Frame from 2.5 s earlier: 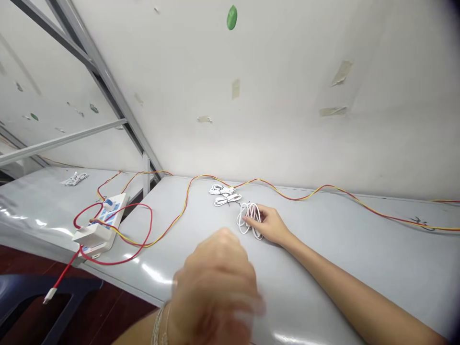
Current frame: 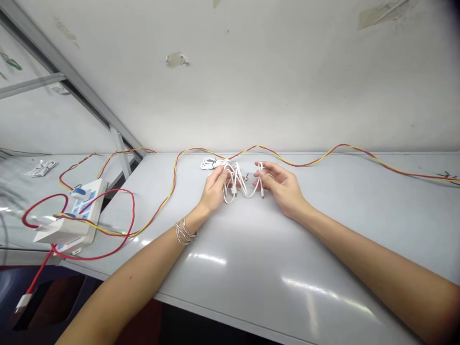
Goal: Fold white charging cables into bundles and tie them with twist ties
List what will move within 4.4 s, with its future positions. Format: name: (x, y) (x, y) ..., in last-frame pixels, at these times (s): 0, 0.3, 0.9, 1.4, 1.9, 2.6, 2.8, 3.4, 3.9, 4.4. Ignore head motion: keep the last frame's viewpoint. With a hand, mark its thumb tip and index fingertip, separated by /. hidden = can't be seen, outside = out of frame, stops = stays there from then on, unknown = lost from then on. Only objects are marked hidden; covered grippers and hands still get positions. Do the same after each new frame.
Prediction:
white charging cable: (241, 182) (242, 181) (244, 186) (245, 194) (244, 198) (236, 177) (228, 170) (231, 173) (241, 182) (245, 181)
left hand: (233, 168)/(235, 171) (236, 172)/(240, 170) (245, 179)/(242, 173) (250, 183)/(254, 195) (254, 186)/(248, 171) (244, 179)/(246, 181) (236, 170)/(235, 178) (240, 172)/(236, 183) (243, 176)/(240, 191) (249, 179)/(251, 177)
right hand: (257, 171)/(256, 165) (255, 173)/(254, 165) (248, 180)/(246, 171) (246, 192)/(251, 181) (243, 196)/(241, 185) (254, 179)/(247, 174) (249, 189)/(243, 180) (252, 182)/(251, 185) (253, 180)/(252, 181) (249, 183)/(256, 183)

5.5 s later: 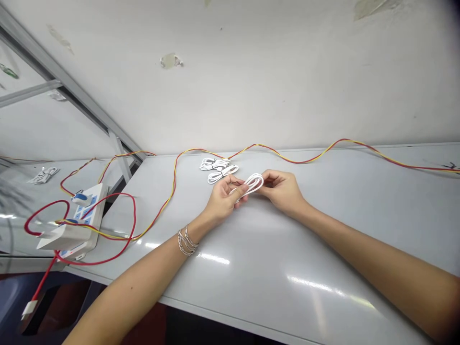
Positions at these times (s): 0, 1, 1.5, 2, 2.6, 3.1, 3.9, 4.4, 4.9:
white charging cable: (248, 186) (243, 180) (244, 182) (244, 182) (241, 181) (243, 184) (239, 193) (237, 192) (244, 189)
left hand: (253, 185)/(242, 185) (247, 177)/(236, 182) (250, 182)/(238, 186) (251, 186)/(245, 186) (248, 180)/(237, 185) (251, 184)/(240, 187) (251, 186)/(246, 189) (251, 187)/(247, 191) (253, 190)/(249, 189)
right hand: (246, 186)/(255, 185) (245, 189)/(243, 190) (245, 189)/(244, 191) (246, 186)/(249, 194) (246, 191)/(241, 193) (247, 193)/(246, 194) (251, 189)/(245, 187) (249, 188)/(246, 188) (246, 187)/(251, 187)

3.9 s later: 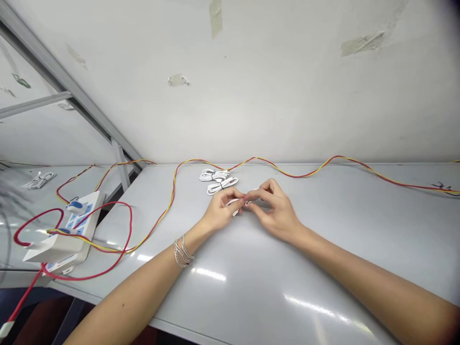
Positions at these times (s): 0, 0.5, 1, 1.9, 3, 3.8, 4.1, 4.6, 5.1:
white charging cable: (238, 206) (236, 205) (244, 202) (241, 197) (242, 197) (241, 200) (242, 200) (241, 195) (243, 194)
left hand: (250, 200)/(245, 202) (250, 200)/(246, 204) (253, 204)/(248, 202) (250, 198)/(240, 196) (253, 200)/(239, 198) (245, 195)/(240, 197) (248, 199)/(245, 190) stops

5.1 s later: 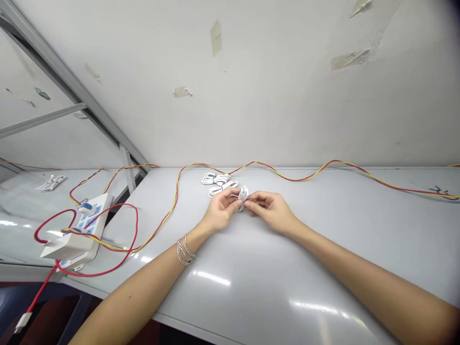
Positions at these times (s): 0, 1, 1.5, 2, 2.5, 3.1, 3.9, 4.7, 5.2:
white charging cable: (243, 197) (240, 208) (246, 205) (242, 196) (244, 201) (245, 202) (251, 190) (265, 188) (265, 188)
white charging cable: (223, 187) (223, 187) (223, 187) (223, 187) (223, 187) (223, 187) (223, 189) (236, 197) (234, 193)
black twist tie: (244, 201) (243, 202) (247, 197) (245, 198) (245, 199) (247, 200) (249, 189) (256, 188) (260, 187)
black twist tie: (222, 188) (222, 188) (222, 188) (222, 188) (222, 188) (222, 188) (223, 189) (235, 198) (232, 194)
left hand: (248, 201)/(244, 196) (244, 201)/(245, 198) (250, 207)/(250, 193) (247, 199)/(245, 208) (246, 197)/(242, 186) (249, 200)/(244, 207) (234, 193)/(229, 184) (230, 193)/(234, 191) (232, 198)/(233, 187)
right hand: (244, 203)/(245, 206) (249, 201)/(245, 203) (250, 197)/(249, 199) (248, 199)/(248, 200) (251, 200)/(249, 203) (253, 201)/(250, 203) (254, 193)/(255, 194) (252, 203)/(249, 201) (251, 204)/(249, 198)

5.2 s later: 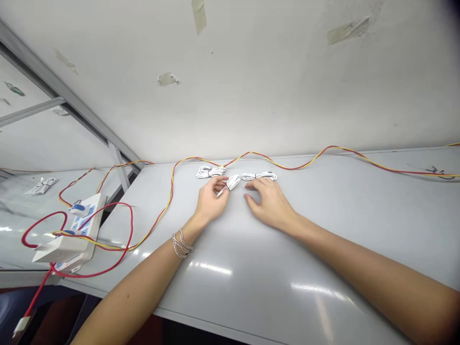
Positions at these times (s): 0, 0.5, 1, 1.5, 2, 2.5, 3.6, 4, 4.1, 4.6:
white charging cable: (229, 185) (245, 185) (245, 189) (241, 189) (238, 195) (240, 193) (242, 191) stops
black twist tie: (228, 187) (241, 192) (242, 192) (240, 191) hidden hidden (239, 192) (238, 191) (238, 190) (222, 179)
left hand: (228, 190)/(229, 179) (243, 193)/(237, 185) (242, 192)/(238, 187) (240, 195)/(233, 195) (235, 195)/(234, 190) (239, 194)/(237, 189) (238, 194)/(235, 196) (237, 192)/(232, 194) (236, 192)/(231, 194) (225, 180)/(220, 182)
right hand: (247, 195)/(245, 189) (239, 201)/(239, 200) (244, 200)/(243, 198) (244, 198)/(241, 188) (242, 205)/(233, 190) (243, 198)/(239, 187) (242, 200)/(245, 200) (247, 203)/(243, 198) stops

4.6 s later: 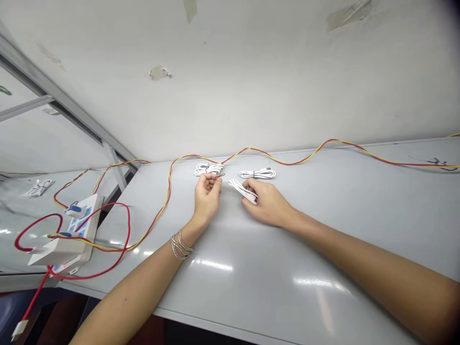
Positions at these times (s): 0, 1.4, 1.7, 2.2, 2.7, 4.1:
white charging cable: (243, 191) (239, 187) (237, 189) (234, 184) (243, 181) (241, 185)
black twist tie: (219, 176) hidden (232, 177) (232, 177) (232, 177) hidden
left hand: (223, 177)/(217, 180) (236, 183)/(228, 179) (236, 182)/(231, 183) (227, 179)/(222, 178) (235, 184)/(228, 186) (237, 183)/(237, 187)
right hand: (246, 199)/(244, 194) (239, 194)/(240, 196) (237, 194)/(239, 195) (236, 193)/(242, 183) (240, 182)/(245, 188) (238, 190)/(241, 193)

